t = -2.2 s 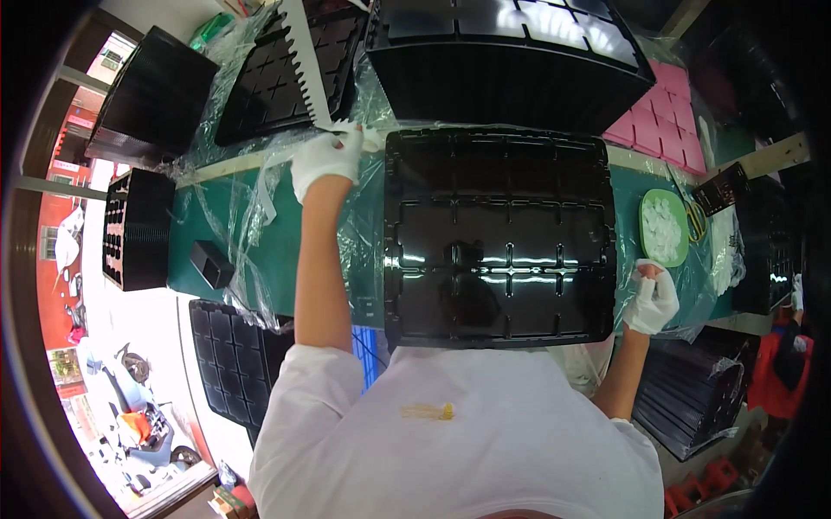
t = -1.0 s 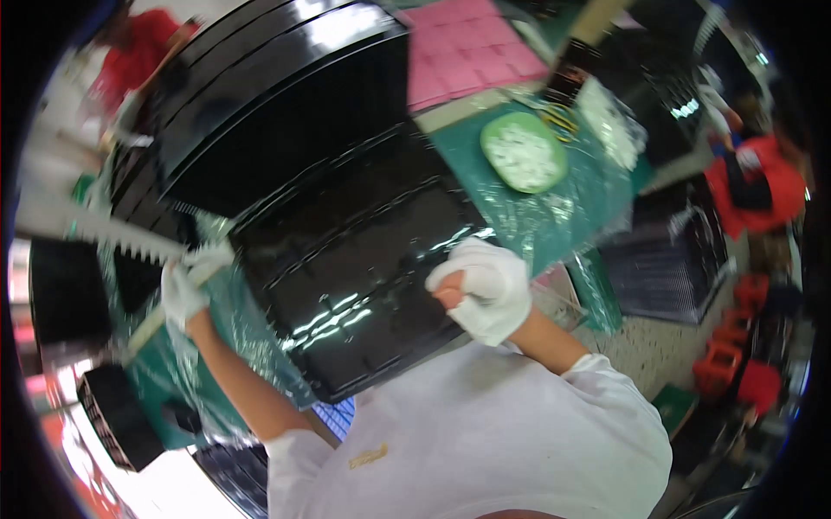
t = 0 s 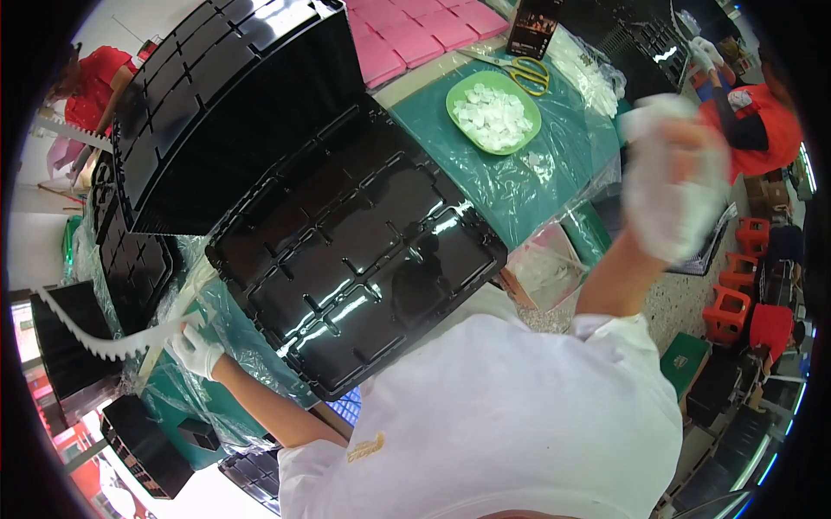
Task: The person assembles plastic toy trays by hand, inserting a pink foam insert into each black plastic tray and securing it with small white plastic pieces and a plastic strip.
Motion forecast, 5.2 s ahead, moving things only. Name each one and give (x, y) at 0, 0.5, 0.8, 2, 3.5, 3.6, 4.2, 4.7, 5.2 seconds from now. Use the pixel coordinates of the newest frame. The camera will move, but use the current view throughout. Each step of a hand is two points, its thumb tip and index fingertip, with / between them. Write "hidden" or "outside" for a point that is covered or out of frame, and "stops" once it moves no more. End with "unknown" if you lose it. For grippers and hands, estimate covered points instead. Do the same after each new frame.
white notched plastic strip: (130, 345) (146, 304) (146, 280) (279, 241) (124, 336) (126, 358) (240, 334) (282, 331) (264, 319)
left hand: (183, 325)/(175, 325) (216, 321)/(215, 319) (215, 313)/(213, 311) (329, 297)/(305, 286) (193, 377)/(156, 367) (186, 366)/(152, 352) (380, 361)/(366, 338) (408, 361)/(414, 360) (420, 375)/(419, 370)
right hand: (676, 158)/(665, 130) (678, 150)/(677, 126) (661, 126)/(655, 105) (371, 270)/(334, 255) (331, 284)/(332, 298) (343, 266)/(331, 302) (333, 325)/(318, 316) (306, 273)/(304, 271) (280, 281)/(292, 291)

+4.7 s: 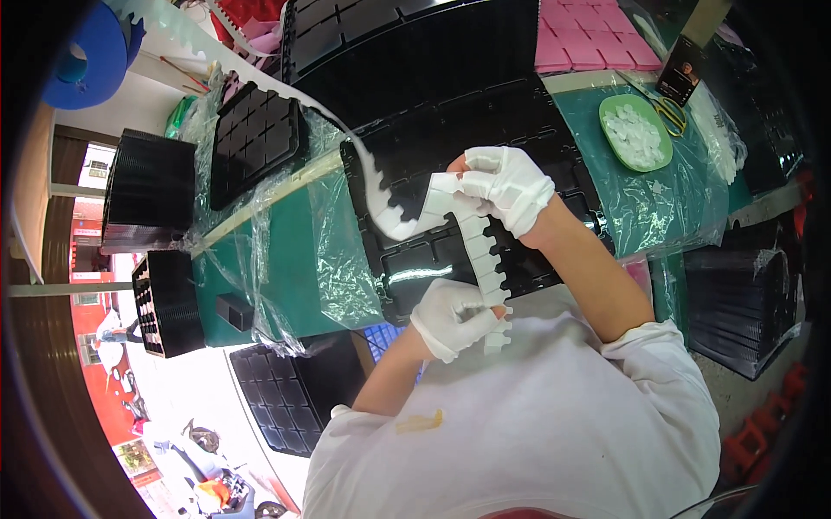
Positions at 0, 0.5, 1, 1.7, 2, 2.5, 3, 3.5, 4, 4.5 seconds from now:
white notched plastic strip: (396, 227) (383, 211) (400, 230) (438, 170) (412, 167) (383, 267) (379, 236) (349, 221) (338, 252) (307, 278)
left hand: (494, 311)/(498, 314) (498, 330)/(498, 326) (457, 268)/(439, 220) (437, 215)/(450, 223) (447, 220)/(449, 217) (240, 151)/(238, 121) (139, 197)/(132, 182) (174, 223)/(173, 214) (275, 241)/(284, 240) (319, 309)/(335, 320)
right hand: (449, 181)/(446, 181) (415, 184)/(422, 196) (445, 214)/(445, 214) (491, 237)/(482, 223) (523, 288)/(530, 198) (547, 331)/(519, 307) (605, 289)/(612, 298) (656, 237)/(663, 227) (655, 291)/(668, 265) (532, 316)/(523, 264)

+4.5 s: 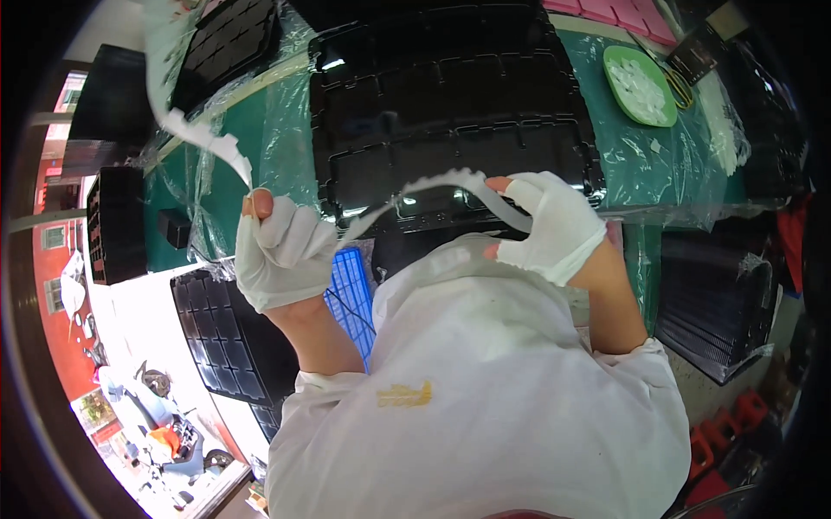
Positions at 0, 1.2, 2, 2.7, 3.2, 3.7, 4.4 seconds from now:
white notched plastic strip: (231, 156) (393, 116) (385, 114) (389, 124) (406, 109) (377, 126) (378, 121)
small white plastic tab: hidden hidden hidden hidden (514, 201) (538, 50) (520, 29)
left hand: (241, 201)/(255, 212) (488, 152)/(494, 160) (484, 185)/(477, 177) (506, 213)/(502, 209) (504, 203)/(503, 197) (505, 202)/(500, 201) (503, 193)/(504, 199)
right hand: (504, 251)/(499, 186) (547, 169)/(541, 140) (535, 221)/(549, 205) (557, 175)/(572, 136) (529, 221)/(531, 196) (544, 44)/(549, 48) (522, 25)/(528, 23)

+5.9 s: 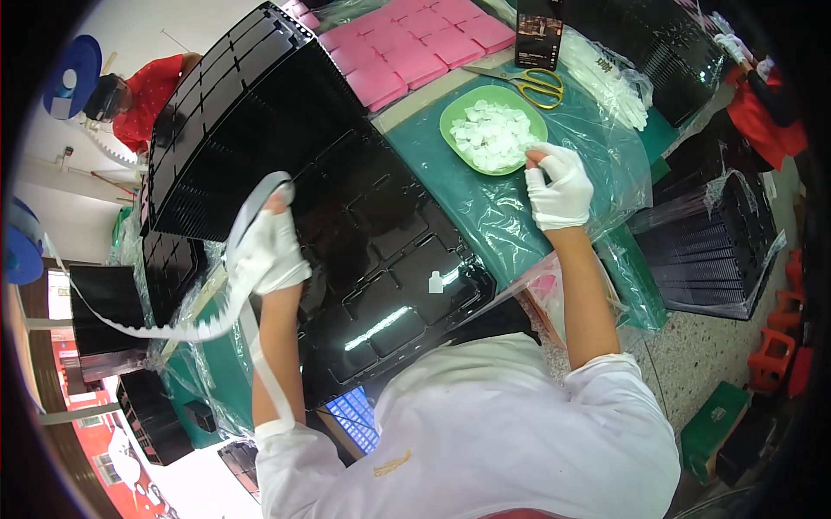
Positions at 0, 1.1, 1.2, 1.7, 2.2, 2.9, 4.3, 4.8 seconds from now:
white notched plastic strip: (214, 327) (247, 243) (250, 242) (253, 242) (240, 254) (139, 395) (263, 350) (270, 351)
left hand: (278, 200)/(276, 193) (366, 185)/(361, 172) (367, 187)/(368, 173) (365, 188)/(366, 178) (322, 179)/(317, 163) (203, 462)/(191, 448) (355, 354)/(364, 341) (384, 364)/(384, 356)
right hand: (531, 163)/(531, 154) (526, 168)/(527, 160) (527, 169)/(527, 161) (521, 169)/(524, 163) (521, 166)/(522, 160) (538, 153)/(543, 150) (558, 333)/(558, 294) (397, 369)/(388, 354)

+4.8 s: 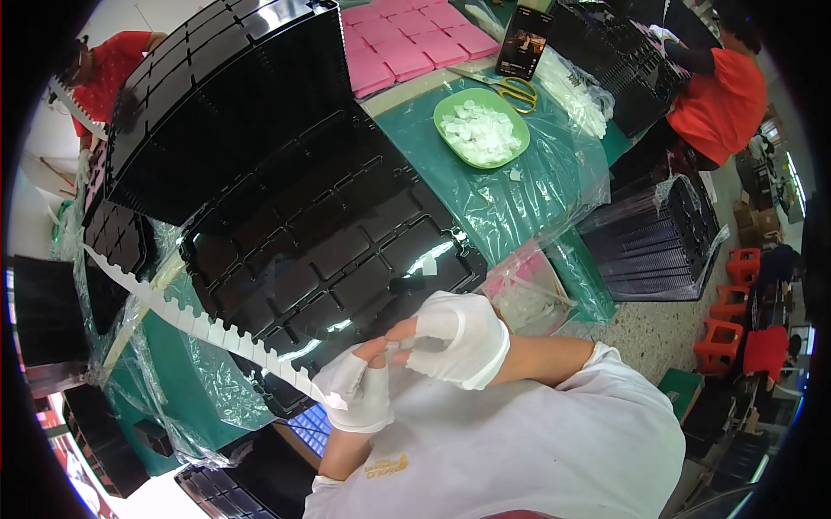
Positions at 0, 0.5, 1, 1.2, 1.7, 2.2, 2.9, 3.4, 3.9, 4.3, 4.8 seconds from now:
white notched plastic strip: (247, 348) (233, 358) (234, 339) (239, 331) (228, 326) (235, 357) (207, 364) (128, 450) (185, 377) (225, 369) (223, 340)
small white plastic tab: hidden hidden (360, 339) (361, 345) hidden hidden (227, 239) hidden hidden hidden hidden
left hand: (380, 354)/(379, 345) (353, 357)/(355, 357) (346, 343)/(343, 336) (351, 341)/(343, 338) (328, 349)/(322, 338) (323, 373)/(323, 375) (269, 374)/(276, 369) (168, 485)/(166, 481) (245, 385)/(253, 395) (284, 372)/(285, 367) (299, 380)/(305, 370)
right hand: (402, 355)/(396, 337) (381, 360)/(385, 350) (370, 348)/(366, 330) (372, 347)/(364, 330) (362, 389)/(359, 390) (225, 248)/(231, 247) (226, 231)/(230, 227) (494, 118)/(494, 114) (521, 146)/(525, 137) (532, 146)/(533, 138) (528, 152)/(529, 143)

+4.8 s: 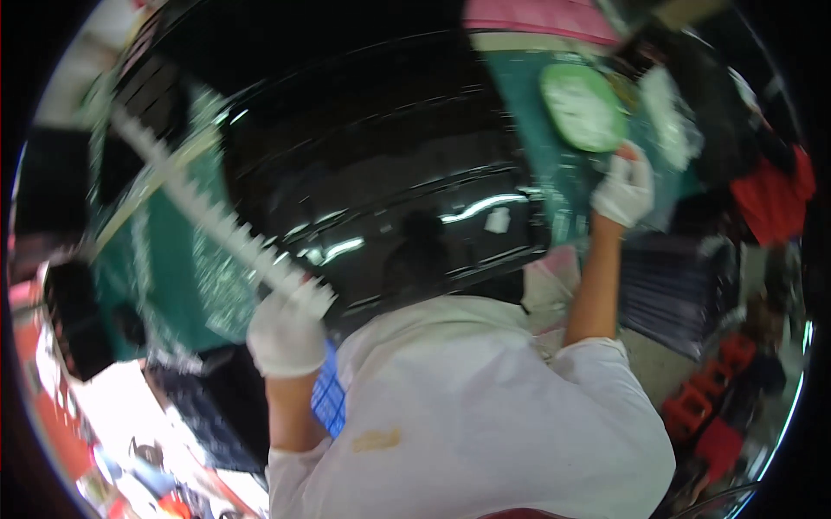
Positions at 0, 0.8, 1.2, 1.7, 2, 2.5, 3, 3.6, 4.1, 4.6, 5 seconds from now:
white notched plastic strip: (234, 236) (223, 229) (184, 248) (192, 260) (190, 262) (183, 269) (111, 224) (158, 155) (133, 169) (116, 161) (110, 124)
small white plastic tab: hidden hidden hidden hidden hidden (277, 125) (270, 124) (277, 128) (453, 65) hidden hidden
left hand: (309, 303)/(319, 293) (289, 300)/(295, 282) (241, 295)/(246, 283) (240, 306)/(254, 293) (238, 291)/(255, 282) (233, 308)/(243, 299) (107, 257)/(99, 243) (190, 116)/(187, 117) (182, 122)/(181, 117) (174, 128)/(172, 123) (170, 135)/(169, 127)
right hand: (618, 150)/(621, 142) (615, 145)/(617, 142) (420, 220)/(413, 200) (277, 300)/(267, 295) (285, 309)/(258, 313) (278, 116)/(283, 105) (281, 135)/(272, 125) (276, 118)/(287, 107) (451, 91)/(444, 80) (512, 229)/(519, 210) (638, 121)/(641, 111)

